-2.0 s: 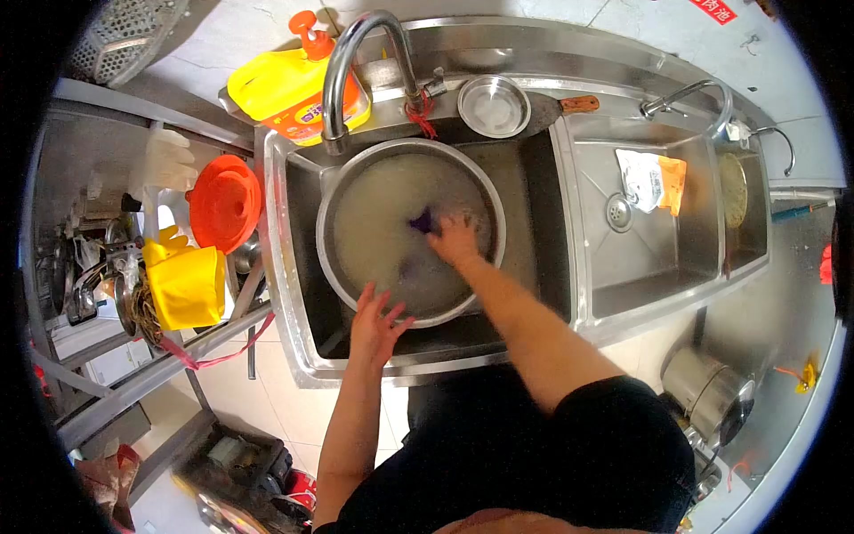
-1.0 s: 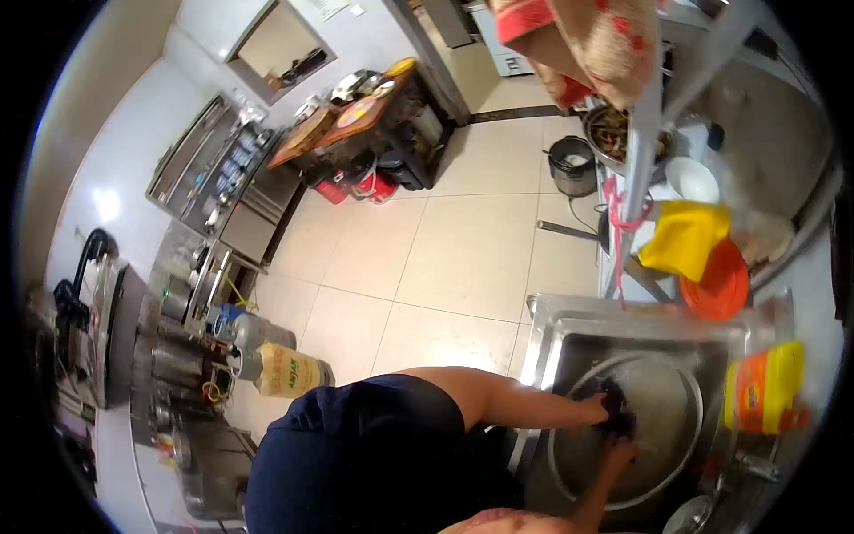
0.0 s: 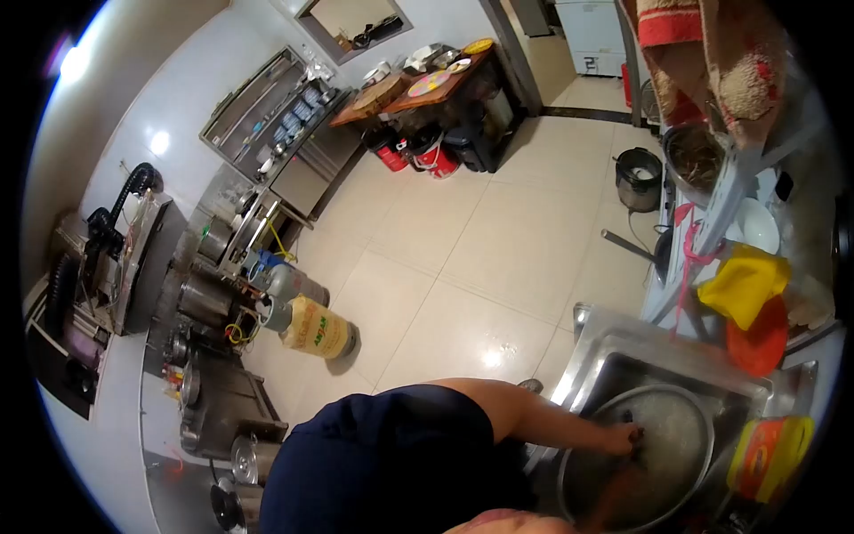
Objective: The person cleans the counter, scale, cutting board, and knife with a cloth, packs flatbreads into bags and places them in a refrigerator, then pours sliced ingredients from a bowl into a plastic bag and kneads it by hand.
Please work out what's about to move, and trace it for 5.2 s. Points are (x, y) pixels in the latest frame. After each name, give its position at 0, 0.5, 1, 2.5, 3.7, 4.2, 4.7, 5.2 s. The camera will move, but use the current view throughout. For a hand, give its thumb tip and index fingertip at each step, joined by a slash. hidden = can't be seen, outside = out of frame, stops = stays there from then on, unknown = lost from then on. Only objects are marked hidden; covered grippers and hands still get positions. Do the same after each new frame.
purple cloth: (634, 441) (628, 485) (628, 488) (587, 531) (662, 514) (596, 454) (391, 259) (336, 214)
left hand: (629, 444)/(632, 443) (648, 469)/(640, 474) (653, 476)/(643, 489) (595, 518)/(612, 532) (636, 529)/(649, 519) (590, 444)/(617, 446) (386, 262)/(391, 248) (311, 217)/(311, 215)
right hand: (629, 472)/(639, 475) (623, 496)/(643, 489) (622, 500)/(643, 505) (593, 512)/(599, 500) (655, 525)/(674, 519) (580, 466)/(607, 457) (389, 240)/(390, 241) (345, 195)/(351, 197)

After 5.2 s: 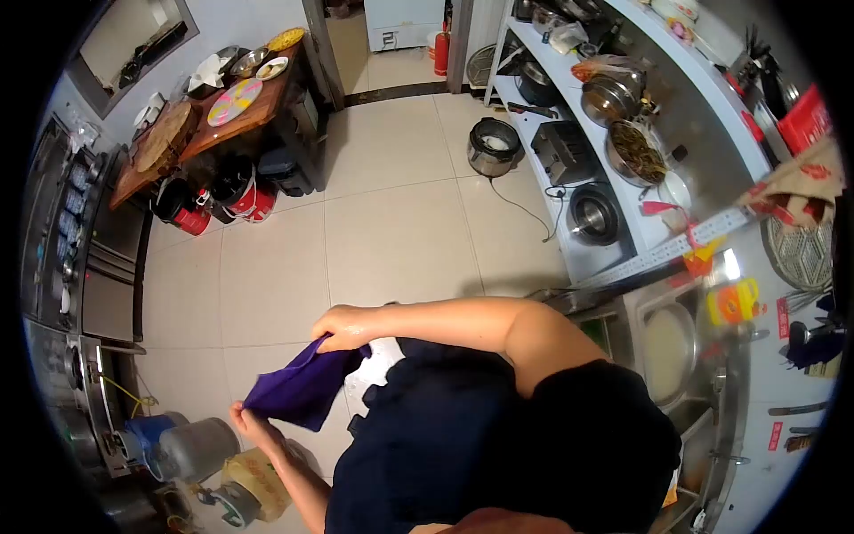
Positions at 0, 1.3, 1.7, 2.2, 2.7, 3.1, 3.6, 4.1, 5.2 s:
purple cloth: (304, 384) (115, 255) (99, 210) (98, 182) (120, 175) (132, 164) (122, 175) (123, 163) (138, 162)
cleaver with wooden handle: hidden (133, 152) (133, 152) (133, 152) (133, 152) (132, 150) (121, 153) (111, 166) (121, 157)
left hand: (248, 408)/(245, 406) (106, 276)/(105, 274) (93, 220)/(94, 219) (93, 204)/(94, 199) (106, 188)/(108, 181) (131, 156)/(134, 154) (112, 170)/(111, 171) (103, 185)/(102, 184) (114, 181)/(118, 174)
right hand: (320, 353)/(320, 346) (116, 235)/(117, 242) (99, 193)/(100, 198) (101, 186)/(100, 179) (112, 186)/(113, 183) (126, 175)/(127, 171) (116, 184)/(116, 182) (116, 171)/(117, 169) (134, 170)/(137, 162)

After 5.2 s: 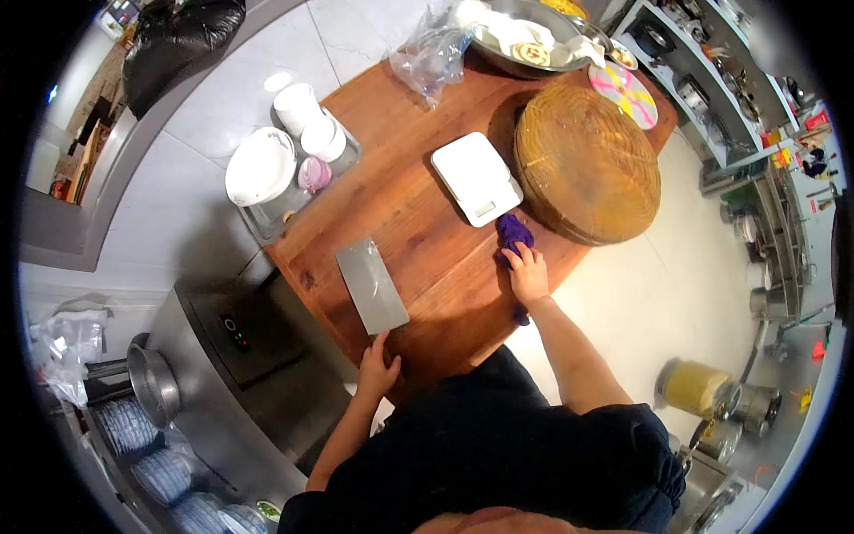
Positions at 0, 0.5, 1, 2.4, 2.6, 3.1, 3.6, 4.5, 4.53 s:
purple cloth: (515, 246) (495, 155) (454, 185) (487, 226) (499, 207) (457, 217) (476, 132) (499, 258) (486, 264)
cleaver with wooden handle: (372, 288) (392, 269) stops
white digital kitchen scale: (476, 179) (476, 179) (454, 192) (457, 183) (450, 189) (385, 228) (388, 173) (431, 154) (431, 154)
left hand: (395, 357)/(386, 336) (460, 221)/(446, 210) (462, 203)/(447, 192) (464, 219)/(444, 197) (460, 227)/(437, 201) (381, 267)/(366, 247) (383, 194)/(374, 184) (416, 246)/(409, 239) (412, 259)/(411, 254)
right hand: (513, 269)/(508, 249) (485, 174)/(482, 156) (453, 202)/(444, 191) (483, 253)/(482, 233) (501, 223)/(501, 209) (442, 253)/(423, 235) (463, 157)/(469, 138) (500, 278)/(496, 258) (486, 289)/(481, 268)

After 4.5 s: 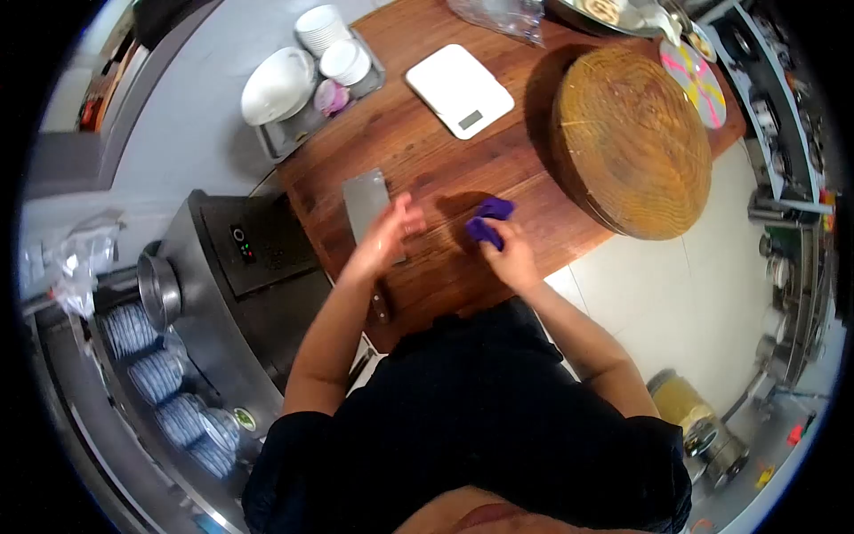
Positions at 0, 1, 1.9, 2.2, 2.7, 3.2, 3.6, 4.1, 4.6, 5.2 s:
purple cloth: (488, 223) (374, 314) (478, 217) (479, 217) (484, 216) (471, 217) (469, 218) (469, 220) (467, 220) (476, 218)
cleaver with wooden handle: (370, 216) (442, 235) (645, 203) (706, 188) (705, 154) (647, 115) (671, 109) (674, 95) (658, 90) (696, 144)
left hand: (403, 203)/(410, 195) (353, 301)/(376, 291) (490, 247)/(484, 215) (492, 249)/(482, 217) (505, 246)/(480, 209) (485, 246)/(468, 203) (480, 249)/(471, 204) (480, 251)/(468, 207) (473, 250)/(463, 207) (483, 249)/(473, 202)
right hand: (482, 250)/(482, 226) (484, 296)/(483, 267) (654, 243)/(660, 240) (706, 217)/(704, 224) (710, 184)/(710, 189) (676, 144)/(677, 144) (691, 135)/(693, 137) (691, 118)/(694, 125) (680, 112)/(681, 118) (704, 174)/(706, 178)

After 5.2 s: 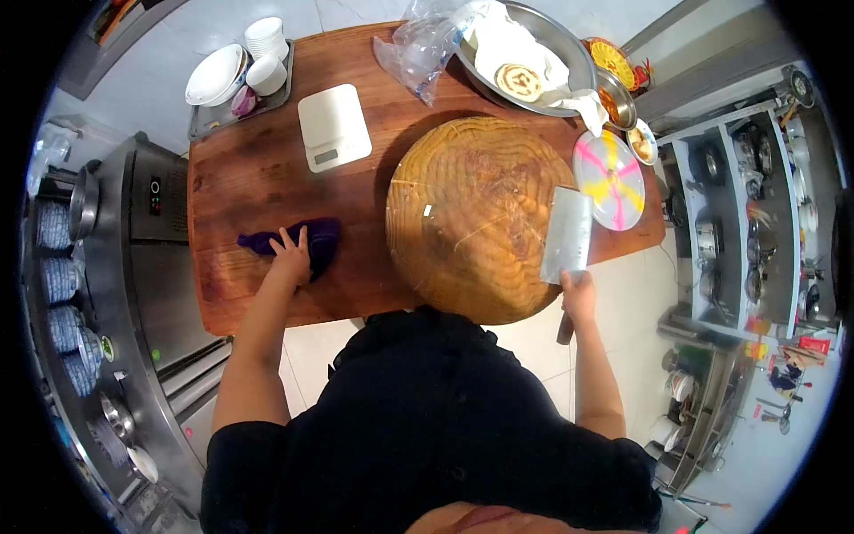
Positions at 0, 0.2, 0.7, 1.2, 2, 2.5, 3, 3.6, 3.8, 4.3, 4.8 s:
cleaver with wooden handle: (567, 238) (483, 227) (494, 233) (498, 225) (473, 206) (552, 183) (530, 204) (510, 256) (541, 300) (540, 287) (536, 280)
right hand: (560, 270)/(566, 275) (488, 265)/(503, 260) (495, 270)/(509, 270) (496, 261)/(508, 262) (479, 247)/(495, 243) (550, 212)/(561, 221) (527, 236)/(539, 243) (503, 296)/(513, 300) (524, 334)/(532, 341) (519, 316)/(524, 322) (521, 312)/(527, 322)

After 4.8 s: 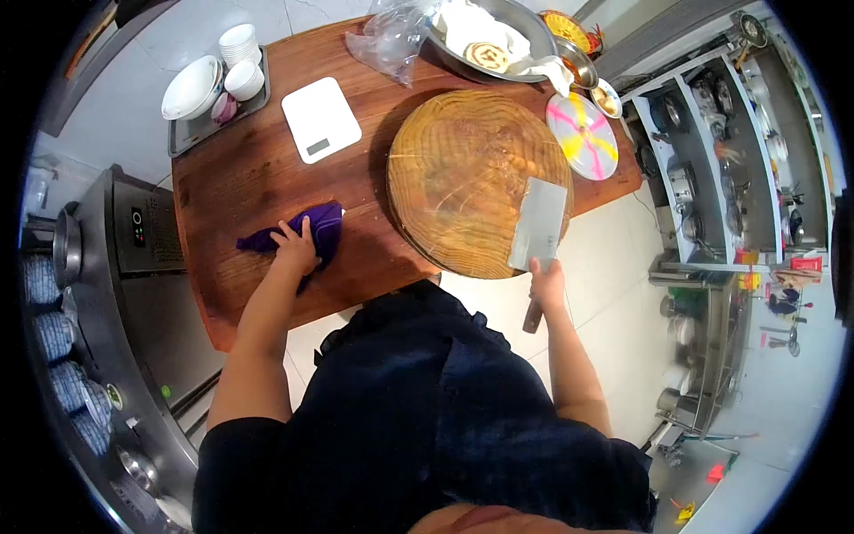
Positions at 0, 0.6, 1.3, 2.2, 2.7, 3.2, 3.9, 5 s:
cleaver with wooden handle: (539, 227) (506, 224) (447, 224) (519, 207) (564, 172) (498, 155) (546, 220) (522, 225)
right hand: (532, 259)/(538, 268) (504, 260)/(513, 267) (465, 260)/(479, 259) (519, 239)/(528, 239) (559, 195)/(563, 204) (513, 186)/(522, 190) (544, 252)/(548, 266) (515, 261)/(522, 266)

